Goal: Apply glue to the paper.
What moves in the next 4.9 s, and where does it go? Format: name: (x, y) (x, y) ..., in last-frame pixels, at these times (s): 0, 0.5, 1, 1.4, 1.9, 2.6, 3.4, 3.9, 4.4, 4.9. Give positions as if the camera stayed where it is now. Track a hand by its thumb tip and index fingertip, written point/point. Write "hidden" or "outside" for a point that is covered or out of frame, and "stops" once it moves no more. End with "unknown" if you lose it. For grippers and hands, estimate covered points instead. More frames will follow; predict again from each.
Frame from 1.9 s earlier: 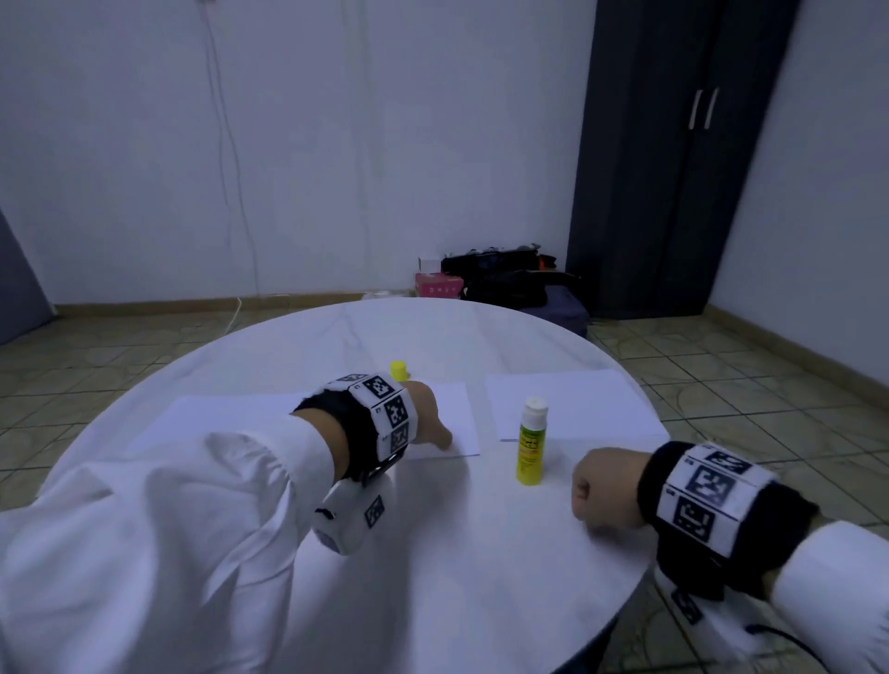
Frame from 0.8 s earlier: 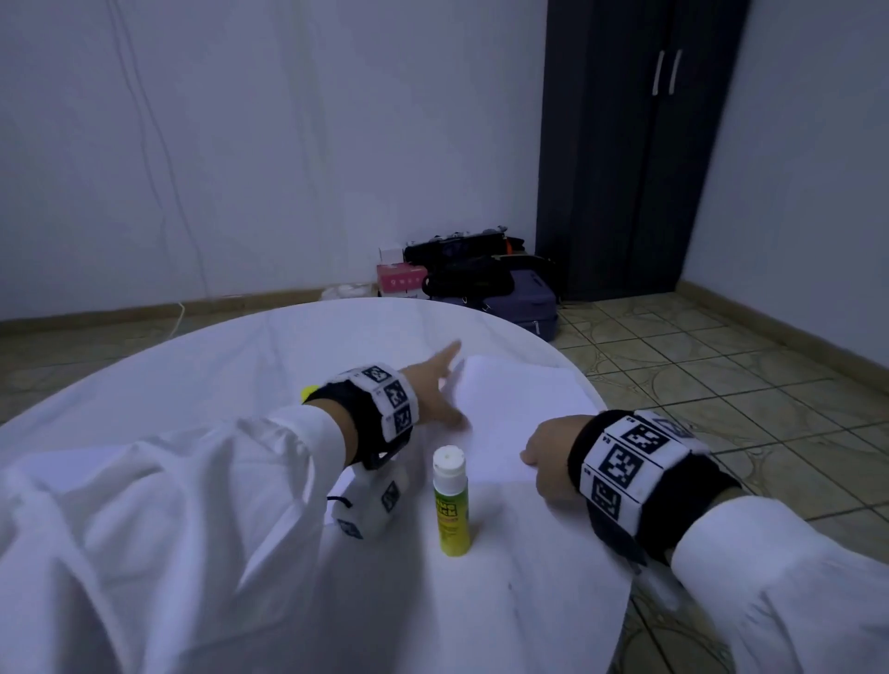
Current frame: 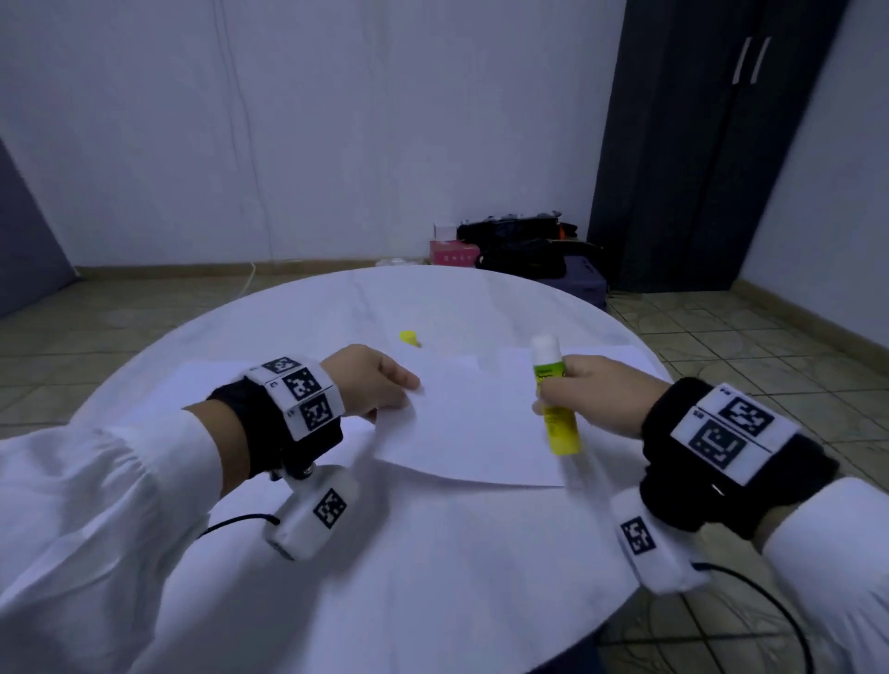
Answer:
yellow glue stick: (554, 395) (433, 384) (300, 419) (363, 419) (471, 419) (266, 481) (440, 535) (476, 431) (482, 487) (523, 434)
white paper sheet: (472, 421) (433, 502) (422, 504) stops
left hand: (399, 399)/(417, 390) (312, 549)/(325, 456) (302, 548)/(328, 497) (305, 559)/(325, 500) (298, 566)/(323, 470) (282, 608)/(313, 464) (276, 599)/(324, 440) (276, 602)/(356, 469) stops
right hand: (528, 389)/(538, 405) (435, 396)/(444, 379) (293, 406)/(323, 407) (359, 409)/(384, 410) (465, 412)/(492, 415) (264, 469)/(294, 466) (430, 534)/(451, 517) (463, 417)/(493, 422) (473, 476)/(502, 472) (525, 468)/(524, 429)

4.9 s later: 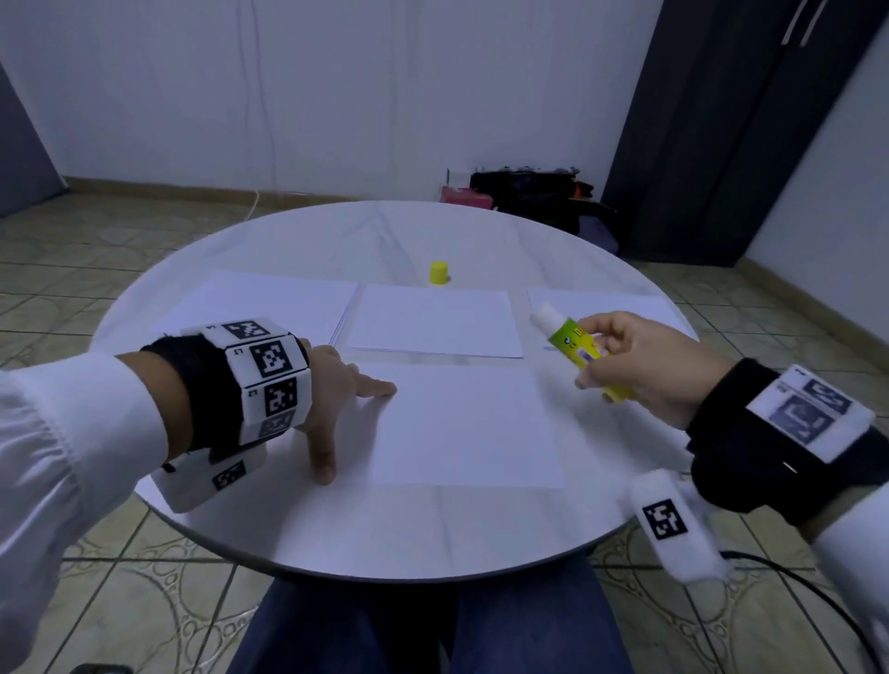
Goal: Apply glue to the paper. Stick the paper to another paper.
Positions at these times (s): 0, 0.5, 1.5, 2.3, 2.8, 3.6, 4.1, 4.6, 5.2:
yellow glue stick: (579, 349) (593, 344) (596, 336) stops
white paper sheet: (264, 304) (264, 304) (269, 308) (251, 292) (306, 245) (439, 396) stops
left hand: (331, 484)/(393, 380) (323, 469)/(387, 377) (212, 319)/(195, 325) (214, 327)/(186, 340) (215, 305)/(223, 289) (345, 441)/(350, 421) (351, 448)/(355, 425) (352, 453)/(359, 426) (350, 456)/(360, 430)
right hand: (571, 384)/(572, 350) (586, 383)/(580, 356) (297, 309)/(345, 307) (264, 317)/(305, 301) (360, 282)/(371, 282) (509, 442)/(540, 432) (528, 450)/(536, 436) (527, 448)/(539, 435) (518, 451)/(533, 432)

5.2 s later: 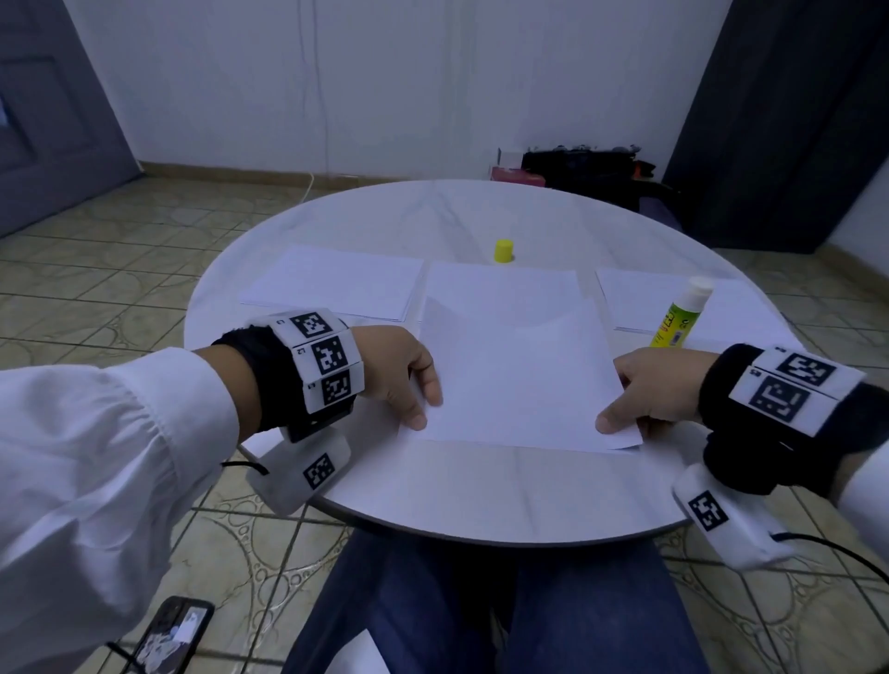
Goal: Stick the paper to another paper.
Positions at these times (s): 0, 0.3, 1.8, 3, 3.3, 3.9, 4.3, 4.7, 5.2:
white paper sheet: (517, 374) (517, 378) (511, 377) (516, 390) (533, 394) (536, 394) (507, 393) (470, 361) (506, 396)
left hand: (427, 423)/(437, 399) (423, 424)/(434, 400) (422, 424)/(432, 401) (423, 428)/(431, 356) (503, 447)/(505, 368) (514, 438)/(493, 340) (416, 442)/(419, 336) (413, 441)/(424, 331) (412, 448)/(417, 344)
right hand: (594, 429)/(609, 412) (607, 426)/(640, 402) (608, 430)/(626, 410) (633, 452)/(577, 358) (629, 447)/(575, 353) (628, 448)/(574, 348) (632, 453)/(561, 371) (410, 429)/(391, 393) (588, 441)/(543, 340)

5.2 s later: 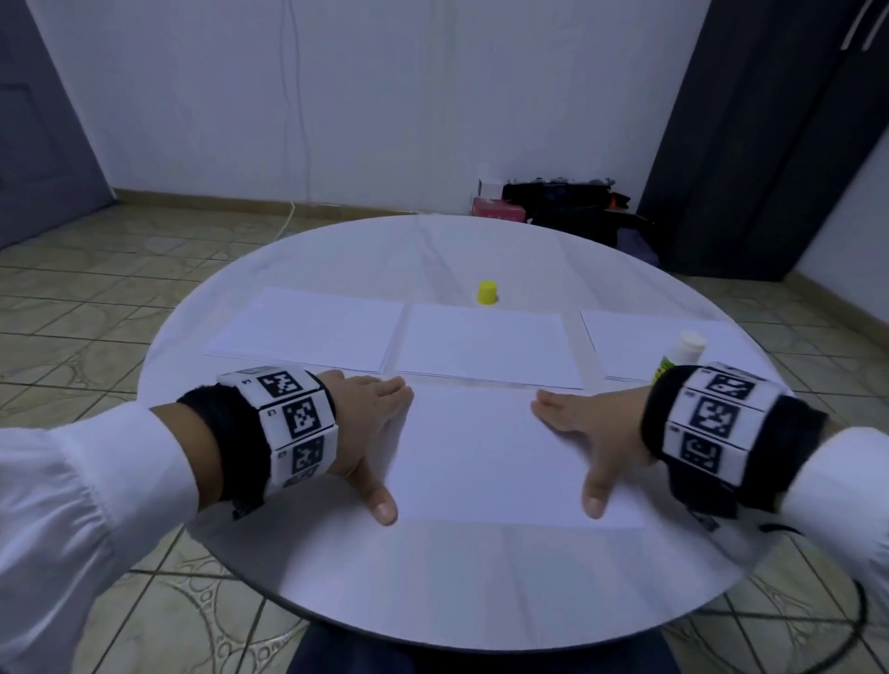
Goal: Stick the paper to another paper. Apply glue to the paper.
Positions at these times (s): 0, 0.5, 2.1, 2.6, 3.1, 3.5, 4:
white paper sheet: (493, 453) (504, 452) (489, 320) (488, 336) (529, 336) (486, 324) (486, 324)
left hand: (391, 525)/(398, 398) (403, 508)/(419, 362) (397, 335)/(411, 317) (403, 348)/(414, 338) (530, 355)/(508, 348) (624, 345)/(591, 314) (638, 365)/(601, 305)
right hand: (583, 510)/(531, 393) (634, 523)/(571, 405) (550, 340)/(564, 334) (561, 350)/(571, 353) (587, 434)/(603, 443) (704, 411)/(707, 410) (702, 390)/(692, 393)

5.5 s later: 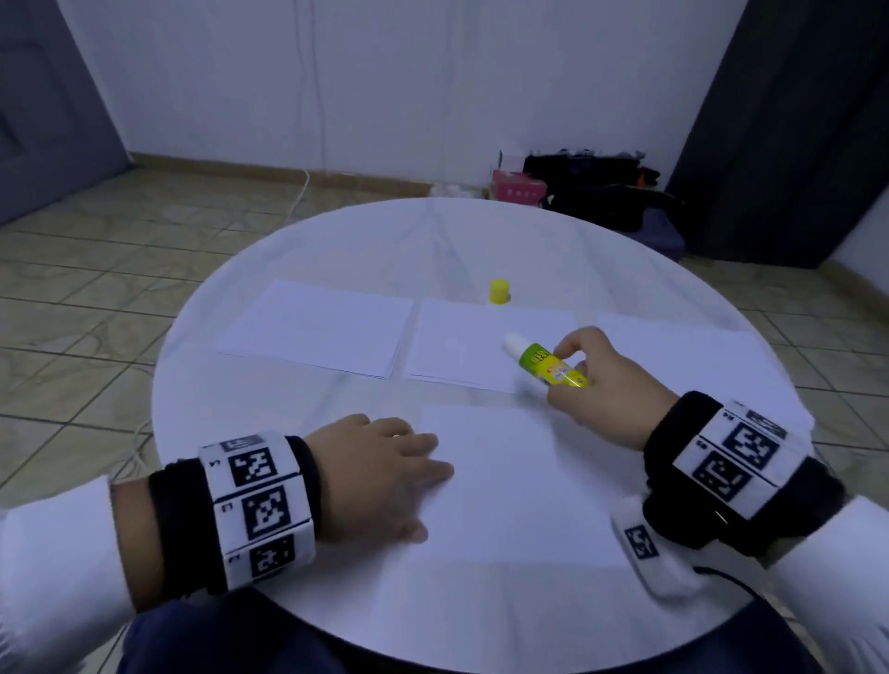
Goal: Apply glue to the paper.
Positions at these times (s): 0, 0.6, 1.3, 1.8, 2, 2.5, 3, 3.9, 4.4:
yellow glue stick: (547, 366) (453, 381) (606, 379) (441, 414) (443, 463) (593, 504) (626, 393) (718, 396) (680, 398)
left hand: (442, 521)/(465, 457) (438, 524)/(464, 459) (423, 529)/(437, 391) (424, 541)/(434, 405) (425, 546)/(437, 391) (421, 545)/(448, 395) (422, 537)/(475, 428) (404, 524)/(451, 414) (396, 517)/(442, 398)
right hand: (540, 386)/(546, 356) (433, 370)/(469, 376) (590, 375)/(616, 383) (410, 407)/(438, 404) (416, 461)/(445, 463) (572, 510)/(581, 498) (609, 384)/(636, 391) (702, 432)/(702, 410) (667, 438)/(683, 421)

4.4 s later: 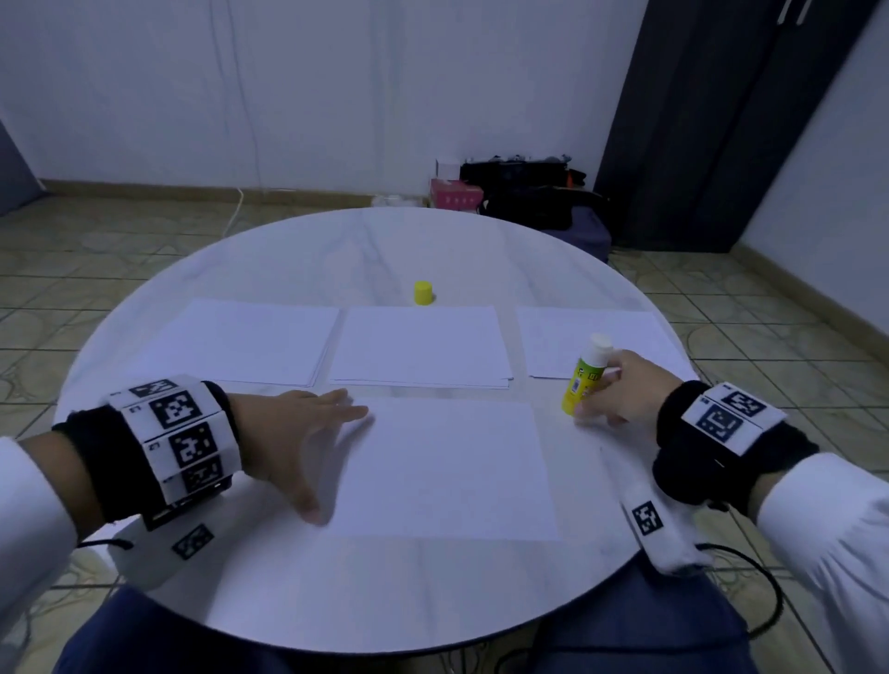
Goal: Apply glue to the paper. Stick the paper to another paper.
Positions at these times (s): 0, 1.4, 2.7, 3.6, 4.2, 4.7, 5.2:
white paper sheet: (236, 342) (229, 329) (432, 445) (433, 457) stops
left hand: (319, 518)/(365, 399) (188, 367)/(140, 367) (344, 488)/(351, 468) (349, 496)/(355, 473) (346, 496)/(351, 475) stops
right hand: (574, 412)/(586, 395) (261, 366)/(300, 333) (523, 479)/(553, 467) (525, 491)/(544, 478) (522, 492)/(544, 478) (523, 492)/(543, 473) (524, 493)/(543, 468)

